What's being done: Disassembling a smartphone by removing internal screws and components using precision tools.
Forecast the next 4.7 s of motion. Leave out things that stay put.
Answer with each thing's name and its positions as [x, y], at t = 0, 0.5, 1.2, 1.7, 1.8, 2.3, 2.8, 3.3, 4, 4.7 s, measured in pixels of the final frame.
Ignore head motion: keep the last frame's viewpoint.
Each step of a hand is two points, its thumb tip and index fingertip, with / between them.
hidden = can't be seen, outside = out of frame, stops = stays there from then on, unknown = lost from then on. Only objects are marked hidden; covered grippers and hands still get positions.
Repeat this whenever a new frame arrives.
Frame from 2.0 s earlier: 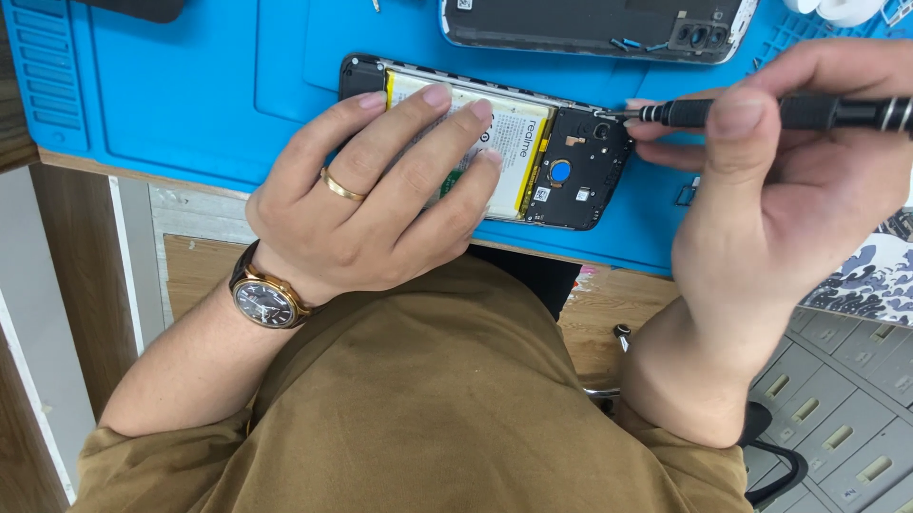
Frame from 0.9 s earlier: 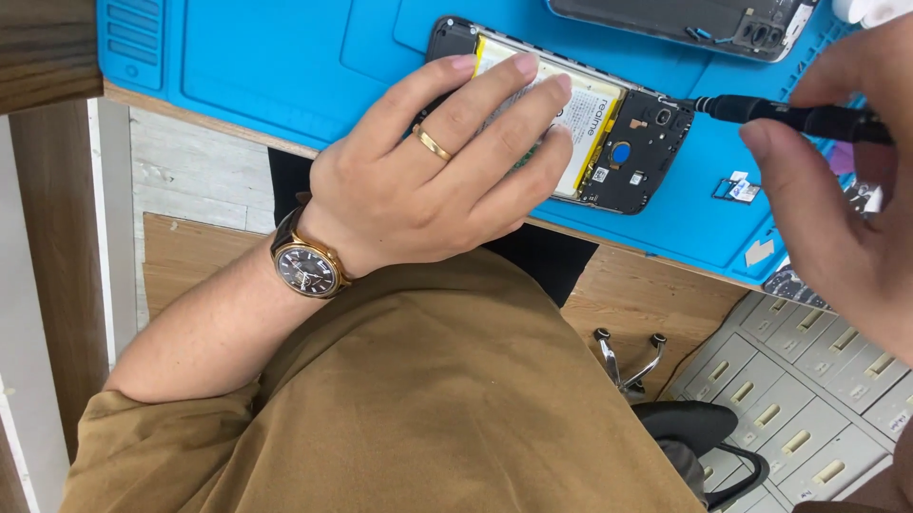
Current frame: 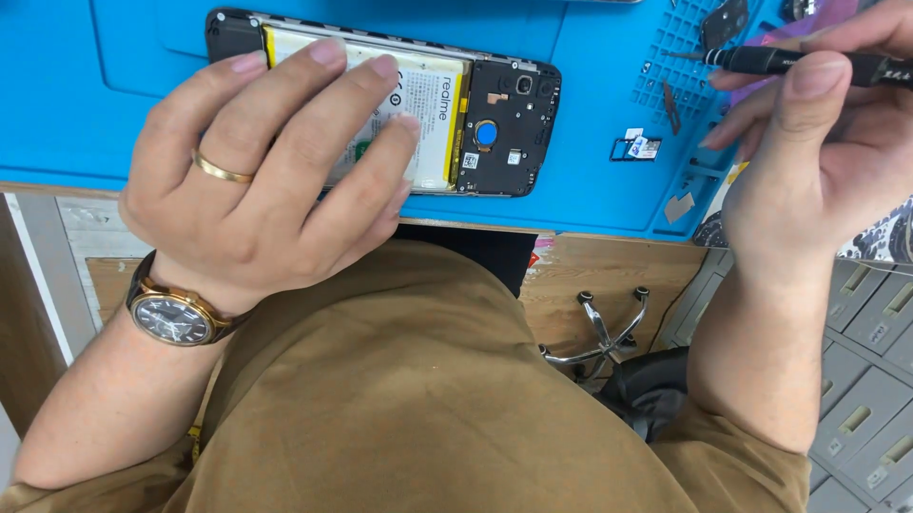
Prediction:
black precision screwdriver: [806, 64] [781, 100] [702, 98] [702, 99] [702, 103] [729, 91] [717, 83] [820, 77] [760, 93] [541, 174]
left hand: [389, 178]/[399, 120] [392, 167]/[397, 121] [386, 162]/[397, 121] [387, 166]/[397, 121] [373, 160]/[395, 124] [387, 173]/[397, 126] [387, 168]/[399, 136] [381, 163]/[395, 131] [369, 165]/[392, 128] [340, 147]/[355, 161]
right hand: [824, 67]/[800, 52] [828, 113]/[790, 86] [711, 95]/[707, 74] [707, 96]/[704, 76] [703, 101]/[703, 74] [688, 114]/[715, 81] [654, 117]/[718, 84] [825, 212]/[755, 136] [787, 105]/[741, 63] [513, 189]/[526, 159]

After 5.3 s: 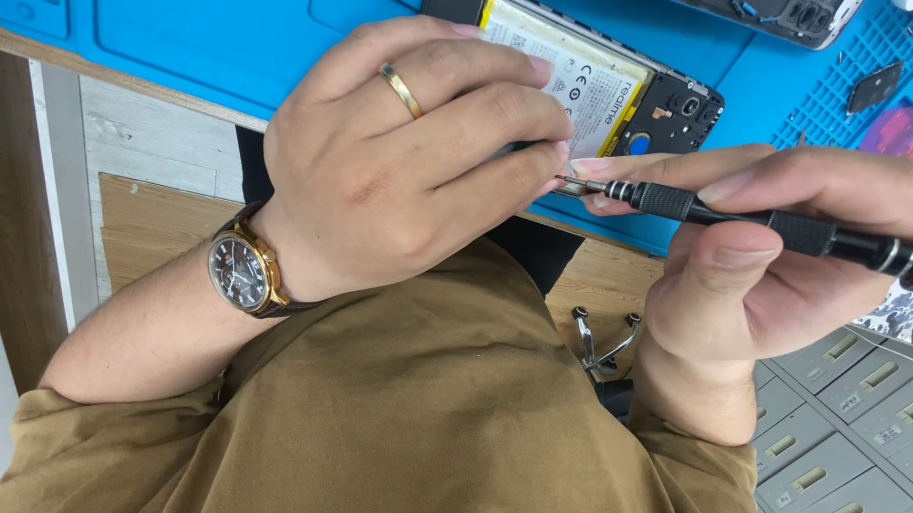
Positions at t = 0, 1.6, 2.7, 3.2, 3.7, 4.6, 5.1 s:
black precision screwdriver: [742, 222] [835, 126] hidden hidden [825, 164] [826, 138] [819, 137]
left hand: [563, 130]/[536, 157] [584, 199]/[561, 152] [543, 147]/[540, 166] [547, 158]/[530, 165] [571, 196]/[571, 131] [568, 163]/[542, 158] [583, 193]/[552, 172]
right hand: [736, 236]/[728, 188] [791, 130]/[799, 92] unknown

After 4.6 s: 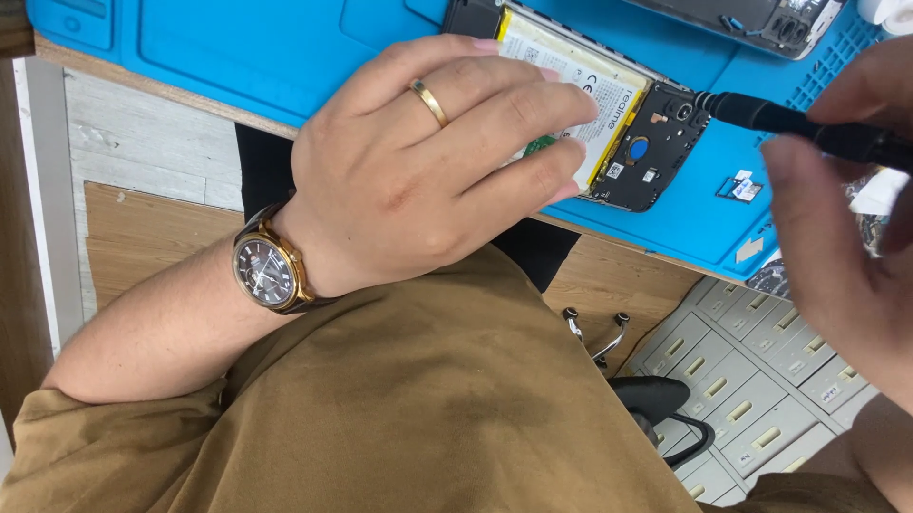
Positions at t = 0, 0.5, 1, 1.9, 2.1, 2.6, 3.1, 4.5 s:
black precision screwdriver: [813, 131] [808, 129] [867, 167] [909, 190] [853, 230] [822, 195] [800, 261] hidden
left hand: [589, 152]/[564, 147] [604, 178]/[572, 160] [611, 176]/[583, 155] [597, 160]/[584, 137] [607, 159]/[593, 135] [615, 167]/[589, 134] [614, 173]/[586, 140] [592, 178]/[576, 144]
right hand: [763, 152]/[815, 116] [781, 140]/[816, 133] [845, 184]/[840, 174] outside/[892, 189] outside/[845, 208] [864, 177]/[805, 163] [758, 265]/[778, 228] unknown

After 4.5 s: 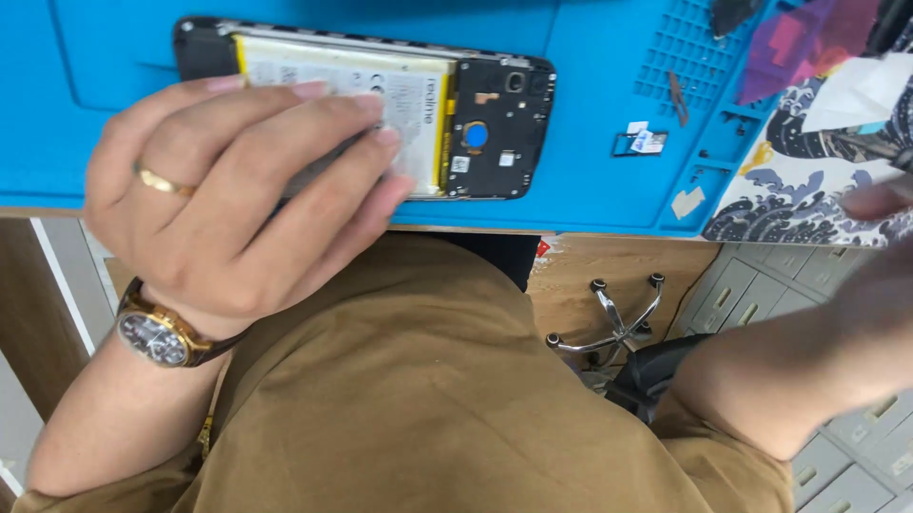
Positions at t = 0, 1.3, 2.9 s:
black precision screwdriver: hidden [881, 205] [759, 143]

